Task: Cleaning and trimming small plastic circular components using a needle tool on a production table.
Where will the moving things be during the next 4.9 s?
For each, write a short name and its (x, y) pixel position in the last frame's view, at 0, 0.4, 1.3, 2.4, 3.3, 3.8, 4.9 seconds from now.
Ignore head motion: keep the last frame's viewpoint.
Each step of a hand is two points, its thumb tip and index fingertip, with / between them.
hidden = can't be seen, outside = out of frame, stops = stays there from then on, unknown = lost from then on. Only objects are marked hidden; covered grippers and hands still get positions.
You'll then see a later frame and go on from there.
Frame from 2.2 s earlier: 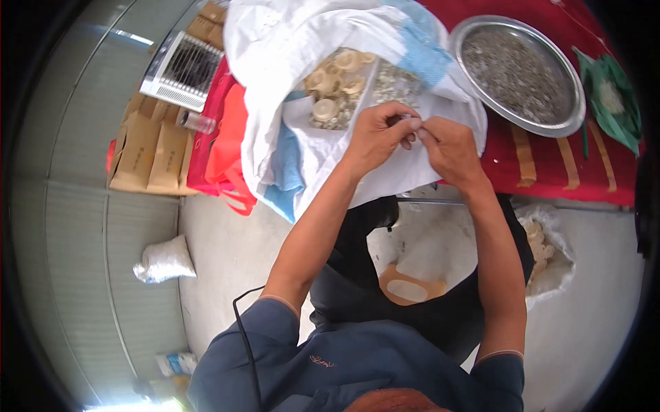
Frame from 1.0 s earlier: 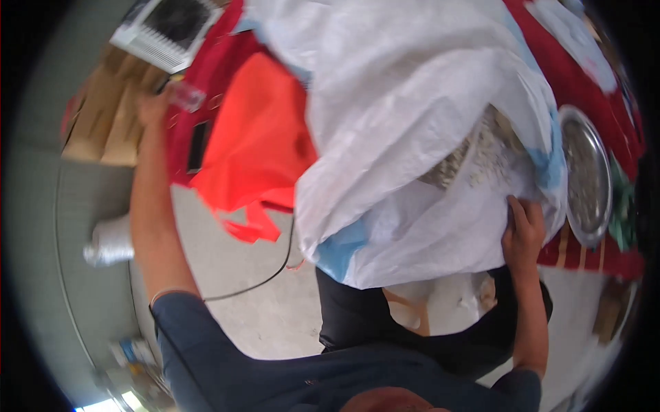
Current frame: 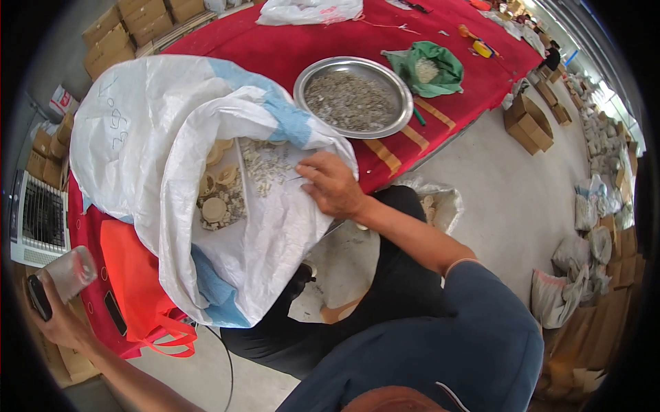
clear plastic drinking bottle: (70, 273) (302, 303) (349, 277) (628, 260) hidden hidden (616, 304)
black and silver bottle lid: (39, 298) (332, 349) (391, 292) (377, 286) (362, 293) (357, 295) (362, 334)
left hand: (42, 274)/(29, 282) (280, 291)/(229, 264) (353, 292)/(343, 245) (335, 270)/(330, 261) (333, 267)/(333, 261) (333, 267)/(332, 263) (319, 309)/(252, 257)
right hand: (305, 187)/(299, 169) (283, 324)/(270, 260) (333, 294)/(320, 252) (503, 261)/(561, 213) unknown

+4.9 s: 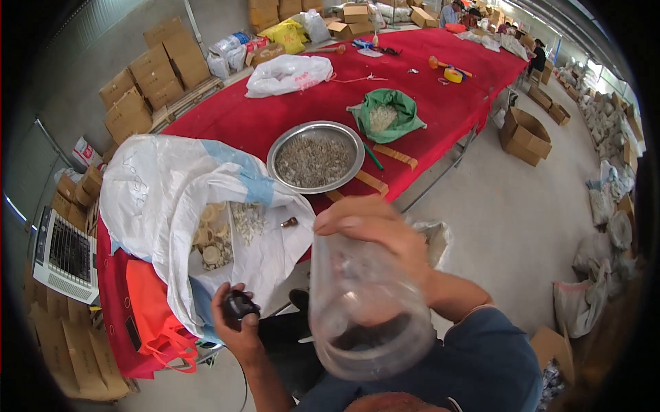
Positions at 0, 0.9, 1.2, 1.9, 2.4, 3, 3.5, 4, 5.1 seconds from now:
clear plastic drinking bottle: (363, 299) (300, 304) (308, 325) (311, 312) (269, 361) outside (101, 318) (121, 309) (134, 264)
black and silver bottle lid: (239, 308) (278, 307) (288, 328) (296, 309) (254, 354) outside (83, 318) (101, 305) (122, 259)
left hand: (251, 312)/(224, 282) (302, 298)/(258, 282) (315, 345)/(305, 306) (316, 326)/(275, 282) (300, 357)/(268, 343) outside (93, 309)/(86, 306) (97, 290)/(103, 291) (277, 316)/(288, 333)
right hand: (324, 287)/(343, 230) (302, 312)/(296, 281) (306, 334)/(292, 303) (312, 321)/(302, 292) (300, 348)/(267, 318) (292, 227)/(282, 219) (287, 235)/(278, 228) (288, 235)/(277, 225) (251, 203)/(245, 202)

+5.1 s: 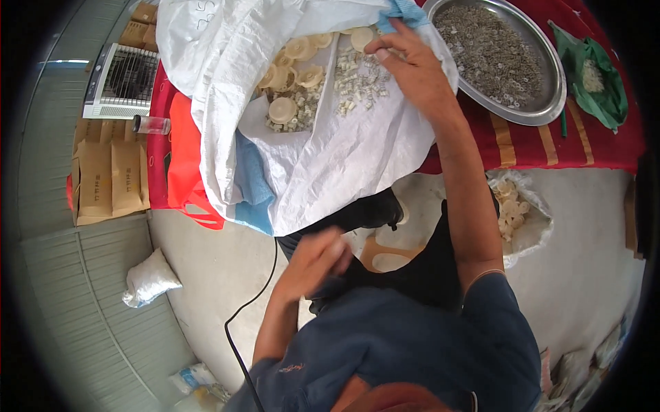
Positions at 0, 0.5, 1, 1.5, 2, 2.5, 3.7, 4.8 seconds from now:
white woven sack with blue stripes: (299, 108) (284, 120) (283, 70) (304, 57) (317, 50) (310, 64) (314, 122) (312, 113)
heap of cream plastic discs: (291, 74) (291, 74) (291, 74) (291, 74) (291, 74) (291, 74) (298, 83) (309, 79)
left hand: (338, 234)/(340, 255) (216, 12)/outside (259, 30)/(250, 31) outside outside outside (295, 1)/outside (253, 22)/(253, 24)
right hand: (377, 57)/(367, 51) (378, 39)/(366, 30) (350, 92)/(336, 77) (373, 116)/(356, 91) (379, 115)/(364, 97) (378, 110)/(365, 97) (402, 60)/(400, 57) (408, 65)/(404, 51)

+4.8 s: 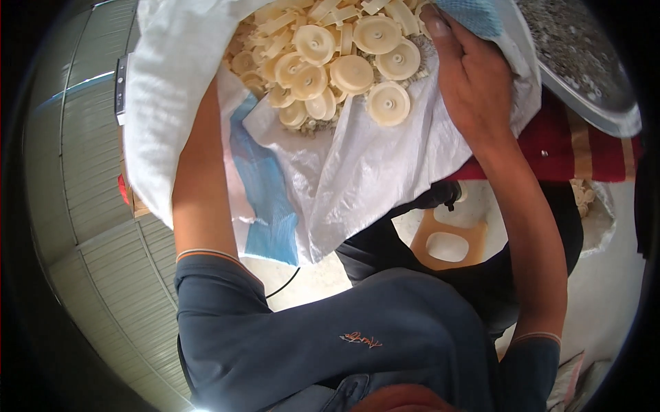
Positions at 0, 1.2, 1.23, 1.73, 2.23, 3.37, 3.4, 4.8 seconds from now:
needle tool with brown handle: hidden (424, 51) (417, 51) (420, 100) (415, 105) (419, 107) (420, 107) (407, 100)
white woven sack with blue stripes: (315, 108) (323, 134) stops
cream plastic disc: (389, 104) (359, 93) (359, 92) (378, 98) (383, 92) (389, 95) (390, 95) (384, 105)
heap of cream plastic discs: (315, 57) (300, 41) stops
left hand: (228, 11)/(234, 10) (351, 103)/(345, 81) (363, 108)/(357, 86) (370, 100)/(374, 82) (377, 97)/(386, 87) (381, 98)/(385, 84) (381, 98)/(385, 83) (369, 95)/(389, 98)
right hand: (429, 25)/(419, 3) (438, 77)/(428, 54) (436, 81)/(426, 57) (431, 119)/(420, 104) (427, 115)/(419, 106) (431, 116)/(423, 107) (432, 116)/(423, 108) (430, 107)/(411, 103)

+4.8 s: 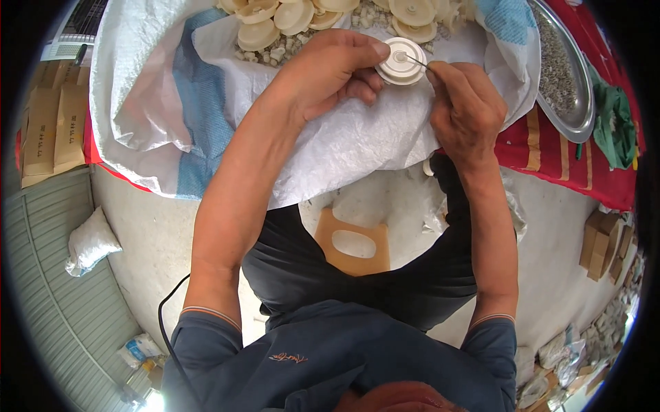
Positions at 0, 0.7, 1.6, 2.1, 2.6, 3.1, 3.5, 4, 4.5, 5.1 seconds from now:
needle tool with brown handle: (425, 66) (449, 59) (443, 54) (440, 52) (436, 59) (424, 70) (426, 69) (428, 70) (430, 67) (438, 65)
cream plastic disc: (401, 61) outside hidden hidden hidden hidden hidden hidden hidden hidden
cream plastic disc: (412, 9) (412, 9) (412, 9) (417, 10) (398, 25) (400, 44) (404, 45) (409, 48) (415, 49) (418, 36)
left hand: (388, 48)/(397, 61) (333, 8)/(331, 1) (486, 95)/(499, 81) (397, 24)/(410, 4) (376, 20)/(385, 20) (391, 45)/(391, 41) (392, 48)/(388, 41) (395, 52)/(390, 41) (405, 50)/(401, 42) (403, 41)/(399, 35)
right hand: (439, 80)/(434, 68) (448, 65)/(452, 64) (433, 57)/(429, 57) (447, 60)/(444, 56) (444, 67)/(440, 63) (429, 77)/(428, 73) (434, 79)/(433, 74) (436, 80)/(434, 76) (438, 80)/(437, 76) (443, 76)/(446, 73)

